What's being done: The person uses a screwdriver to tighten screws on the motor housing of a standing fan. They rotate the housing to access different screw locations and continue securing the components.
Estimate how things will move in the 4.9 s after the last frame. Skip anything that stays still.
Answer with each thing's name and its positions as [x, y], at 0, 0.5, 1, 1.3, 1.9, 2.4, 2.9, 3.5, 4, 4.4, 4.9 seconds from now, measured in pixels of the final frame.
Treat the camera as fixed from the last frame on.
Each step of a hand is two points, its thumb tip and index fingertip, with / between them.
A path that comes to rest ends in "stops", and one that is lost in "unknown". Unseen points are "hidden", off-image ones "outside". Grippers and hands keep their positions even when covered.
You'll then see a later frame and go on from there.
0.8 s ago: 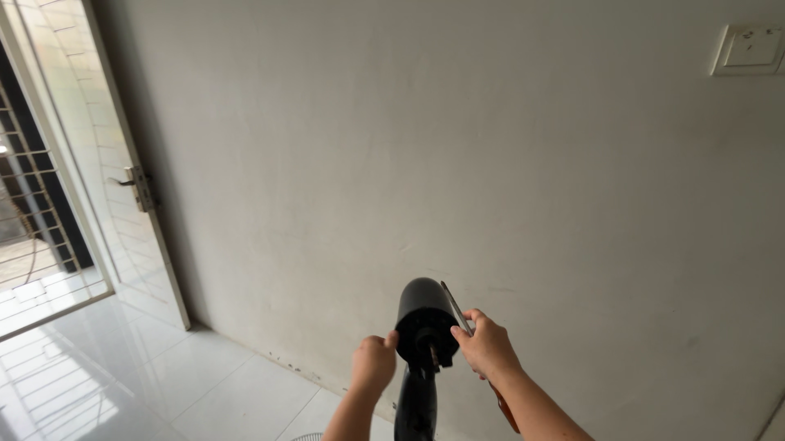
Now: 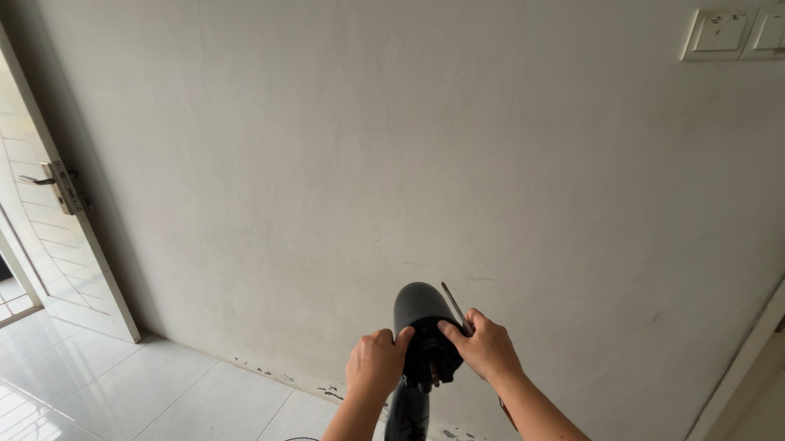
orange-handled screwdriver: [480, 352] [480, 354] [481, 345] [465, 354] [459, 349] [467, 359] [445, 329] [439, 333] [462, 340] [422, 383] [370, 439]
black fan motor housing: [426, 326] [426, 332] [425, 335] [409, 327] [412, 330] [415, 332] [416, 334] [416, 333] [425, 334] stops
left hand: [410, 329]/[392, 361] [408, 332]/[390, 366] [420, 353]/[395, 370] [437, 360]/[414, 371] [394, 374]/[425, 302] [392, 371]/[426, 308] [395, 372]/[429, 324] [393, 369]/[434, 313] [374, 327]/[383, 326] [321, 372]/[328, 356] [274, 422]/[285, 415]
right hand: [440, 321]/[467, 340] [438, 324]/[463, 342] [434, 326]/[464, 326] [408, 337]/[462, 324] [412, 353]/[454, 341] [423, 355]/[462, 334] [438, 363]/[435, 331] [436, 363]/[440, 335] [421, 318]/[425, 327] [381, 363]/[374, 373] [330, 416]/[327, 424]

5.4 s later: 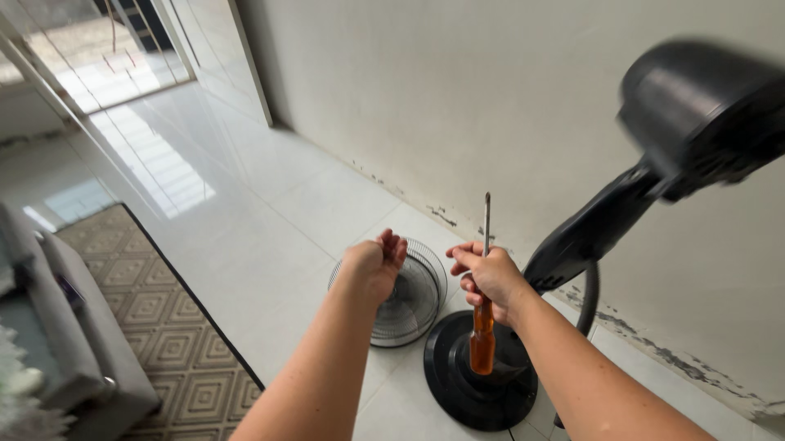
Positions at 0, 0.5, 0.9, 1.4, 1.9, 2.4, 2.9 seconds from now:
orange-handled screwdriver: [485, 284] [477, 352] [465, 386] [459, 401] [461, 406] [462, 402] [451, 390]
left hand: [375, 240]/[391, 235] [382, 316]/[393, 307] [388, 364]/[396, 356] [412, 378]/[413, 370] [411, 385]/[414, 382] [413, 388]/[418, 382] [395, 353]/[396, 353]
right hand: [457, 252]/[450, 257] [462, 326]/[458, 327] [451, 366]/[448, 368] [449, 379]/[444, 378] [451, 385]/[447, 384] [451, 382]/[447, 381] [441, 368]/[437, 367]

